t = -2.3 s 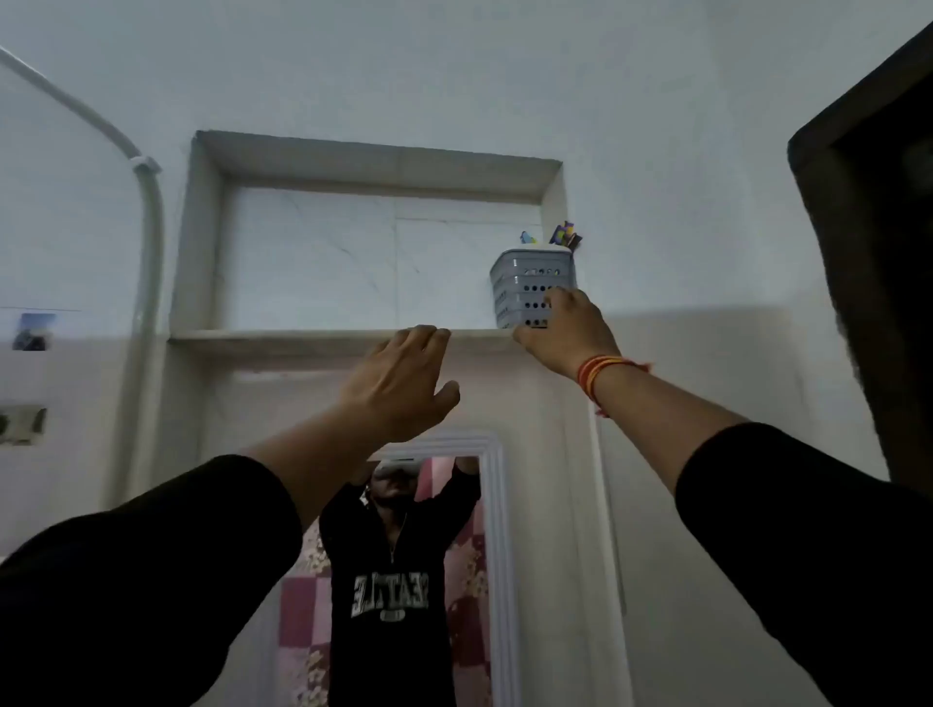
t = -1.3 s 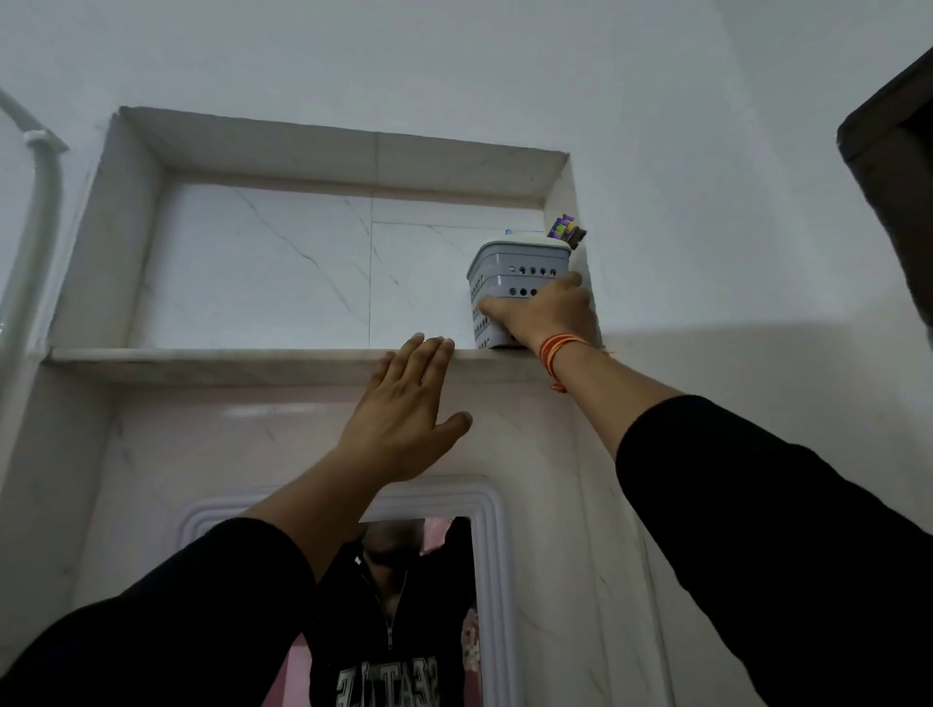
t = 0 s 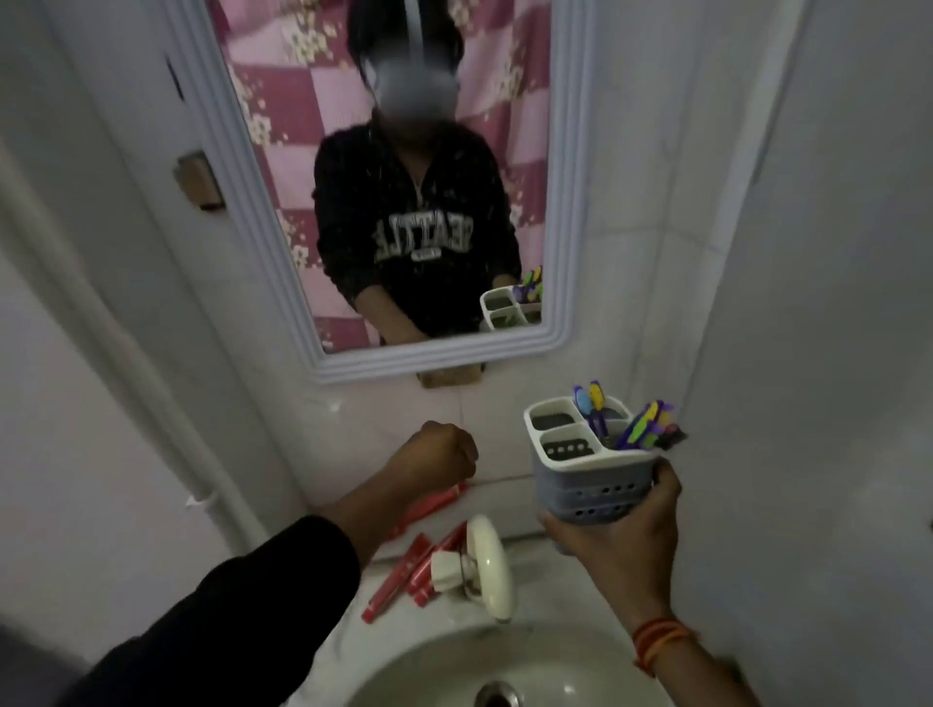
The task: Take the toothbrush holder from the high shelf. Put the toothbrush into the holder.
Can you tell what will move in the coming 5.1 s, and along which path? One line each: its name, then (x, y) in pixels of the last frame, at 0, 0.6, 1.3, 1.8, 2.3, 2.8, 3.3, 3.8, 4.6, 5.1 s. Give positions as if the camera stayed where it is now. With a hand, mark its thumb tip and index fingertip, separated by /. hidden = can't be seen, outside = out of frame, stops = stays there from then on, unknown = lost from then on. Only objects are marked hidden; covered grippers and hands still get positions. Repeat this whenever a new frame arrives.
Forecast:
grey and white toothbrush holder: (590, 464) (566, 559) stops
small red toothpaste tube: (434, 557) (424, 571) (558, 466) (588, 517) hidden hidden hidden hidden hidden hidden
small red toothpaste tube: (436, 580) (436, 580) (436, 580) (436, 580) (442, 557) (564, 450) (584, 516) hidden hidden hidden
small red toothpaste tube: (397, 577) (397, 577) (397, 577) (397, 577) (397, 577) (397, 577) (397, 577) (389, 592) (559, 563) (529, 558)
left hand: (464, 470)/(471, 463) (457, 533)/(453, 525) (568, 445)/(564, 434) (508, 473)/(506, 474) (480, 550)/(458, 546) (557, 434)/(555, 422) (492, 479)/(494, 470) (428, 549)/(418, 542) (553, 536)/(560, 521) (415, 542)/(411, 529)
right hand: (538, 524)/(636, 451) (530, 626)/(600, 561) (546, 614)/(570, 556) (547, 615)/(568, 559) (549, 616)/(569, 562) (555, 622)/(571, 562) (552, 618)/(571, 556) (548, 623)/(562, 564) (571, 619)/(577, 566) (559, 627)/(575, 575)

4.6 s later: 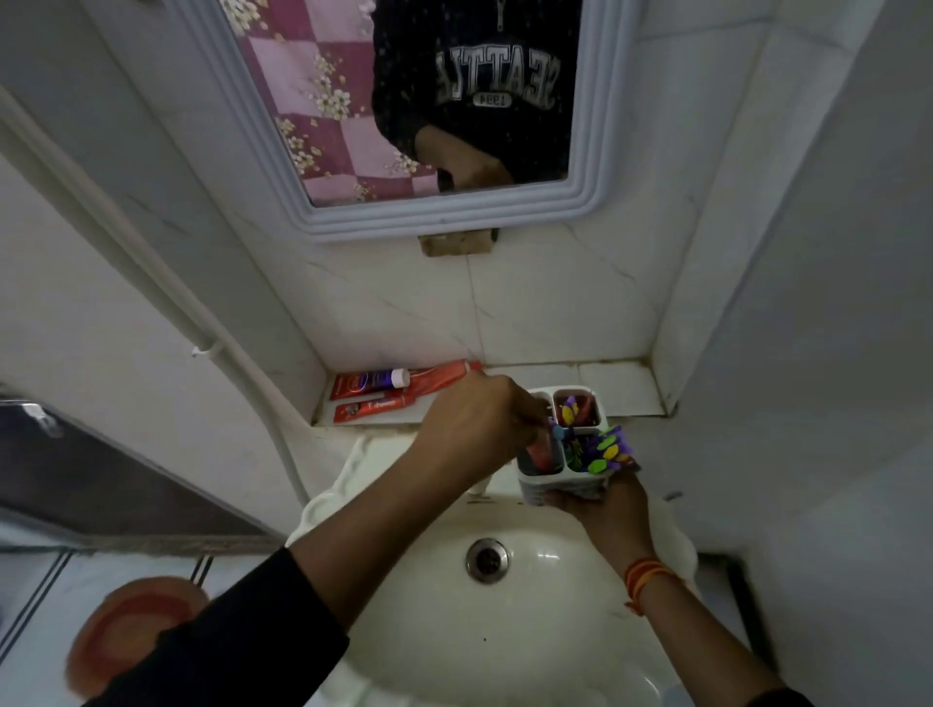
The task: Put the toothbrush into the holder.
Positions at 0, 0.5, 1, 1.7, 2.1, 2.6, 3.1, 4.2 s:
small red toothpaste tube: (541, 449) (518, 438) (517, 438) (513, 438) (517, 443) (522, 462) (527, 464) (530, 463)
small red toothpaste tube: (372, 407) (372, 407) (335, 415) (472, 367) (525, 430) (522, 443) (527, 444) hidden
left hand: (536, 422)/(549, 409) (413, 411)/(412, 399) (381, 413)/(393, 388) (495, 375)/(497, 359) (517, 410)/(541, 397) (525, 426)/(531, 409) (539, 409)/(537, 389) (441, 391)/(448, 368)
right hand: (555, 501)/(573, 455) (540, 506)/(569, 463) (542, 503)/(572, 460) (541, 500)/(568, 460) (546, 500)/(576, 459) (545, 498)/(580, 456) (548, 498)/(583, 457) (535, 502)/(568, 454)

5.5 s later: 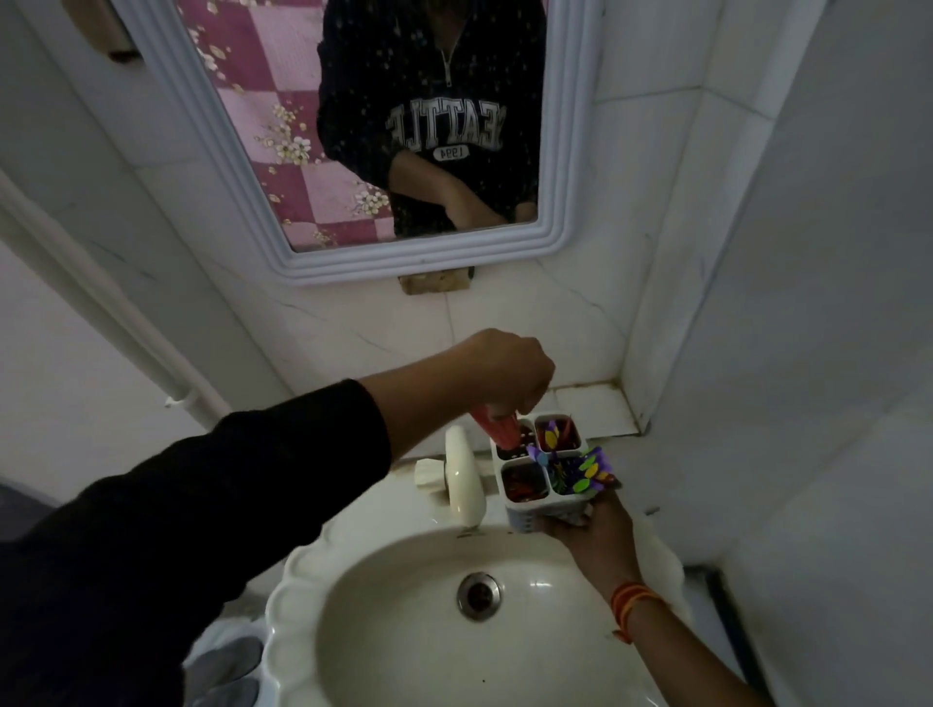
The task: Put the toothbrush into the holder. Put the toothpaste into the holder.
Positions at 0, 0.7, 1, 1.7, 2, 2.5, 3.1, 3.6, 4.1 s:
grey and white toothbrush holder: (542, 471) (543, 470) (541, 468) (541, 469) (539, 470) (537, 470) (542, 466) (596, 386) (597, 381)
small red toothpaste tube: (525, 490) (524, 491) (523, 492) (523, 489) (520, 488) (518, 490) (519, 488) (576, 395) (578, 385)
large orange-red toothpaste tube: (499, 424) (515, 440) (513, 443) (511, 441) (514, 441) (515, 441) (512, 439) (571, 356) (572, 349)
red and purple toothpaste tube with white cap: (355, 431) (355, 431) (360, 415) (434, 388) (504, 419) (554, 425) (540, 418) (617, 320) (634, 321)
left hand: (497, 417)/(522, 396) (473, 387)/(472, 389) (390, 433)/(395, 405) (452, 411)/(467, 378) (480, 410)/(495, 382) (496, 413)/(498, 402) (543, 381)/(511, 417) (563, 318)/(561, 343) (550, 337)/(547, 367)
right hand: (536, 532)/(560, 484) (535, 529)/(559, 481) (533, 530)/(557, 482) (532, 531)/(551, 481) (536, 527)/(557, 476) (540, 525)/(559, 475) (544, 521)/(559, 475) (598, 429)/(619, 395) (602, 424)/(633, 391)

